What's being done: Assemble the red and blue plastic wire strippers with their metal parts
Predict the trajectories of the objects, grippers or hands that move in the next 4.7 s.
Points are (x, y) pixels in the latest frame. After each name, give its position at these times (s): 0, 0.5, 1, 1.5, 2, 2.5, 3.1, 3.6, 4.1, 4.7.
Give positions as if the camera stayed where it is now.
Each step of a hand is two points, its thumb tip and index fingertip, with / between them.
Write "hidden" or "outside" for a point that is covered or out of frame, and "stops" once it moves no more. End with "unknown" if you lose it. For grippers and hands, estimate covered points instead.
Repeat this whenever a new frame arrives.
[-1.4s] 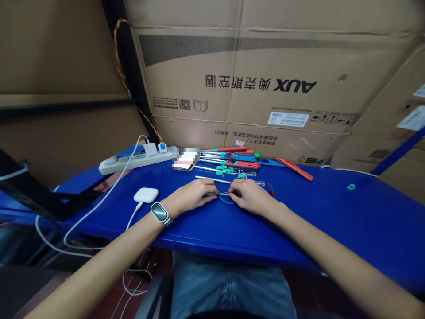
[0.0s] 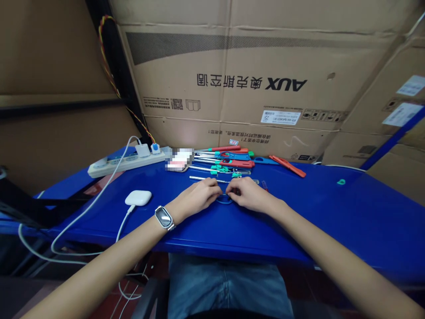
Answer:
left hand: (219, 195)/(220, 197) (216, 196)/(219, 197) (214, 199)/(216, 201) (213, 196)/(212, 199) (207, 197)/(212, 195) (208, 194)/(214, 194) (211, 195)/(218, 195) (212, 196)/(222, 196) (213, 197)/(219, 202) (216, 198)/(215, 202)
right hand: (231, 194)/(226, 197) (233, 192)/(227, 195) (235, 193)/(231, 196) (233, 194)/(231, 197) (234, 194)/(231, 197) (222, 193)/(221, 193) (217, 195)/(217, 197) (222, 197)/(220, 198) (224, 196)/(221, 198) (226, 197)/(222, 199)

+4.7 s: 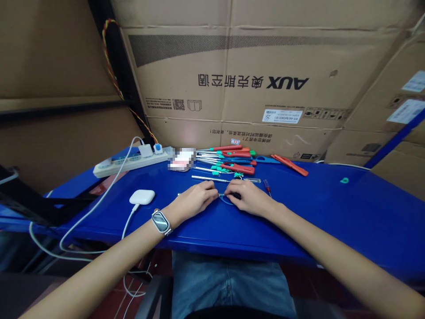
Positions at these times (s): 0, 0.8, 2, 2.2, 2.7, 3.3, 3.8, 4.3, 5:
blue handle half with metal rod and wires: (222, 196) (225, 196) (228, 196) (229, 197) (230, 195) (230, 192) stops
left hand: (218, 197)/(217, 201) (217, 198)/(215, 202) (222, 195)/(224, 197) (220, 199)/(226, 196) (217, 200)/(225, 197) (222, 195)/(225, 194) (218, 194)/(225, 192) (218, 195)/(225, 191) (221, 181)/(223, 183)
right hand: (228, 196)/(224, 198) (233, 197)/(231, 200) (234, 196)/(232, 197) (235, 195)/(232, 197) (238, 194)/(233, 192) (238, 192)/(235, 188) (235, 164)/(232, 162) (241, 159)/(234, 156) (244, 164)/(239, 163)

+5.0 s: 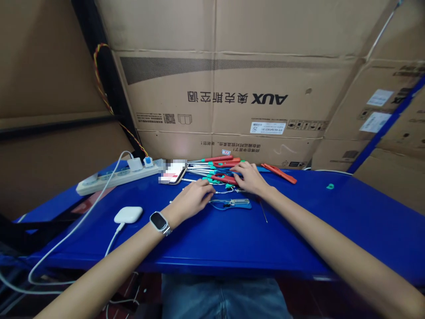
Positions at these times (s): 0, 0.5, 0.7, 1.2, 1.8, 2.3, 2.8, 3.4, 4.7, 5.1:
small green plastic part: (228, 186) (232, 185) (232, 186) (226, 183) (229, 189) (227, 187) (221, 202) (222, 203) (226, 203) (227, 202)
left hand: (212, 194)/(215, 196) (227, 186)/(228, 186) (227, 185)/(228, 186) (229, 183)/(224, 186) (229, 191)/(225, 189) (226, 191)/(227, 188) (218, 199)/(222, 200) (214, 200)/(215, 202) (218, 202)/(221, 205) (218, 206)/(220, 208)
right hand: (236, 175)/(231, 173) (236, 185)/(233, 185) (234, 185)/(233, 185) (227, 180)/(226, 178) (226, 182)/(227, 181) (227, 184)/(231, 188) (227, 201)/(225, 197) (227, 200)/(226, 201) (222, 204)/(224, 200) (226, 203)/(221, 195)

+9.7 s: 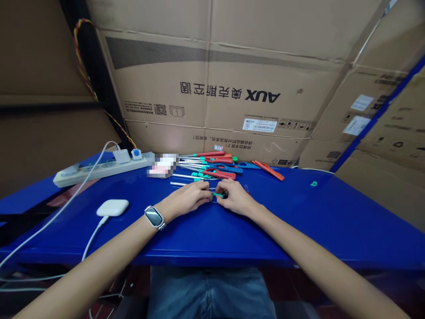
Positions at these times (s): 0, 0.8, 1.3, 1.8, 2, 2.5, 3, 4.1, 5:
left hand: (210, 199)/(210, 203) (209, 199)/(209, 202) (206, 196)/(211, 192) (205, 197)/(207, 199) (208, 196)/(212, 194) (210, 193)/(213, 194) (210, 195)/(213, 199) (211, 196)/(212, 199) (212, 193)/(215, 195)

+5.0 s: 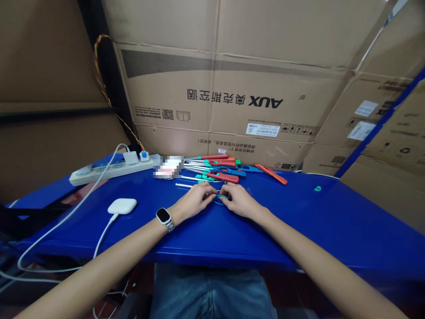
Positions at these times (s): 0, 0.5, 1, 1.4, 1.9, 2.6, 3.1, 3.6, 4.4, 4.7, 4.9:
left hand: (216, 195)/(218, 197) (214, 199)/(214, 203) (208, 200)/(212, 195) (206, 199)/(211, 198) (209, 198)/(215, 199) (210, 198)/(215, 198) (210, 197)/(213, 200) (208, 200)/(213, 202) (209, 197)/(212, 199) (209, 197)/(212, 194) (208, 193)/(209, 192)
right hand: (223, 198)/(222, 199) (223, 198)/(224, 200) (224, 197)/(224, 198) (224, 197)/(224, 198) (224, 198)/(219, 191) (221, 197)/(217, 198) (222, 198)/(217, 198) (222, 197)/(217, 197) (228, 171)/(227, 169) stops

